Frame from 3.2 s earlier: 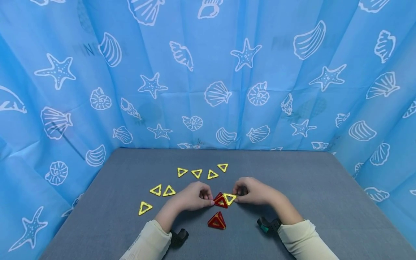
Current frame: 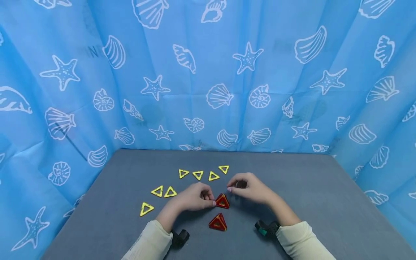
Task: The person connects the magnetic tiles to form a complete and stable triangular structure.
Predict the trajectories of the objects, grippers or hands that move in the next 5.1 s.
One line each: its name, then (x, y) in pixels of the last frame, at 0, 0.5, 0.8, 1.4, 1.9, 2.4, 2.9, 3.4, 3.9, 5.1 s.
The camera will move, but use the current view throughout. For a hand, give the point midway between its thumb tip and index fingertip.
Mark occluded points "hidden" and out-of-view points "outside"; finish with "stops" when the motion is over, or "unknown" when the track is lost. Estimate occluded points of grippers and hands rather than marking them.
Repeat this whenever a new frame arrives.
yellow and red triangular magnetic tile: (198, 175) (198, 175) hidden hidden hidden hidden hidden (200, 174) (200, 172) (210, 173)
left hand: (218, 203) (217, 171) (217, 169) (216, 175) (216, 176) (216, 175) (214, 171) (201, 172) (203, 173) (212, 173)
right hand: (232, 188) (233, 165) (232, 162) (231, 168) (232, 171) (229, 171) (226, 171) stops

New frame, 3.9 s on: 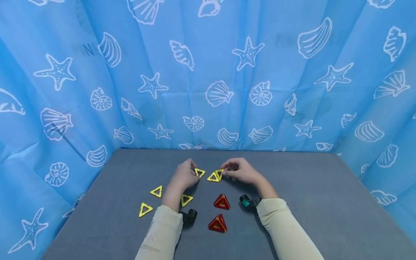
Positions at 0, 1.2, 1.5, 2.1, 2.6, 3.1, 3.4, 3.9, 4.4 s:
yellow and red triangular magnetic tile: (200, 173) (210, 173) (211, 174) stops
left hand: (202, 173) (212, 173) (213, 175) (215, 176) (208, 172) (192, 166) (186, 166) (186, 171) (187, 172)

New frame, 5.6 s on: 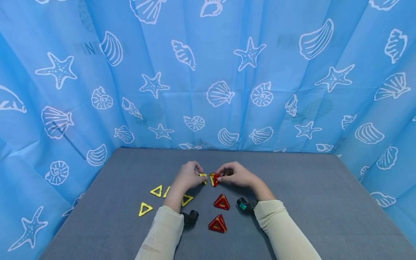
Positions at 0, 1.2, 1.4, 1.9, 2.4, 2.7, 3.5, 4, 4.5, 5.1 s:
yellow and red triangular magnetic tile: (203, 178) (211, 177) stops
left hand: (209, 176) (215, 172) (217, 174) (218, 179) (219, 179) (218, 179) (218, 179) (210, 174) (183, 180) (176, 188)
right hand: (221, 177) (221, 177) (221, 177) (221, 177) (222, 177) (222, 177) (222, 177) (222, 174) (205, 176) (183, 186)

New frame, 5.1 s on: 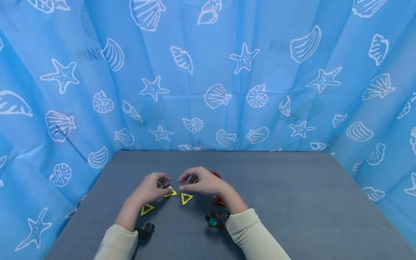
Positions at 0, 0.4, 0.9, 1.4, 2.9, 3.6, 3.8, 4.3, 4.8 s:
yellow and red triangular magnetic tile: (186, 198) (186, 198) (186, 198) (186, 198) (184, 194) (180, 193) stops
left hand: (176, 187) (175, 189) (172, 190) (172, 192) (177, 200) (176, 197) (169, 193) (152, 194) (154, 194)
right hand: (183, 185) (169, 185) (170, 193) (180, 191) (188, 196) (184, 191) stops

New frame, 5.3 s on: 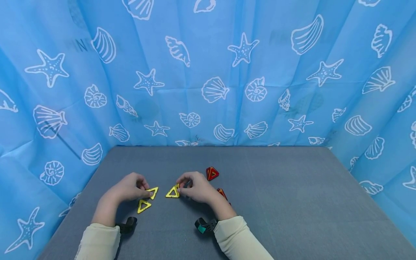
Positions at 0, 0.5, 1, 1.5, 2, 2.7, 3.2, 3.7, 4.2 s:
yellow and red triangular magnetic tile: (152, 193) (160, 188) (168, 188) stops
yellow and red triangular magnetic tile: (143, 206) (143, 206) (143, 206) (143, 206) (143, 206) (143, 206) (143, 206) (144, 207) (153, 198)
left hand: (154, 193) (163, 187) (170, 186) (171, 190) (174, 191) (174, 190) (160, 193) (149, 200) (154, 196)

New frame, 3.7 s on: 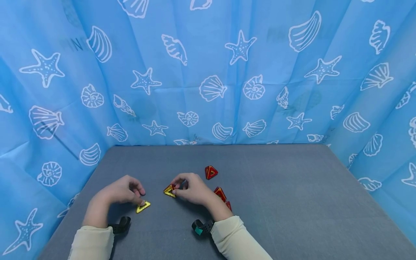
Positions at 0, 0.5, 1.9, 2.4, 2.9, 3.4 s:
yellow and red triangular magnetic tile: (142, 207) (151, 198) (163, 194) (166, 194) (167, 193) hidden
left hand: (147, 200) (152, 196) (164, 191) (166, 191) (168, 188) unknown

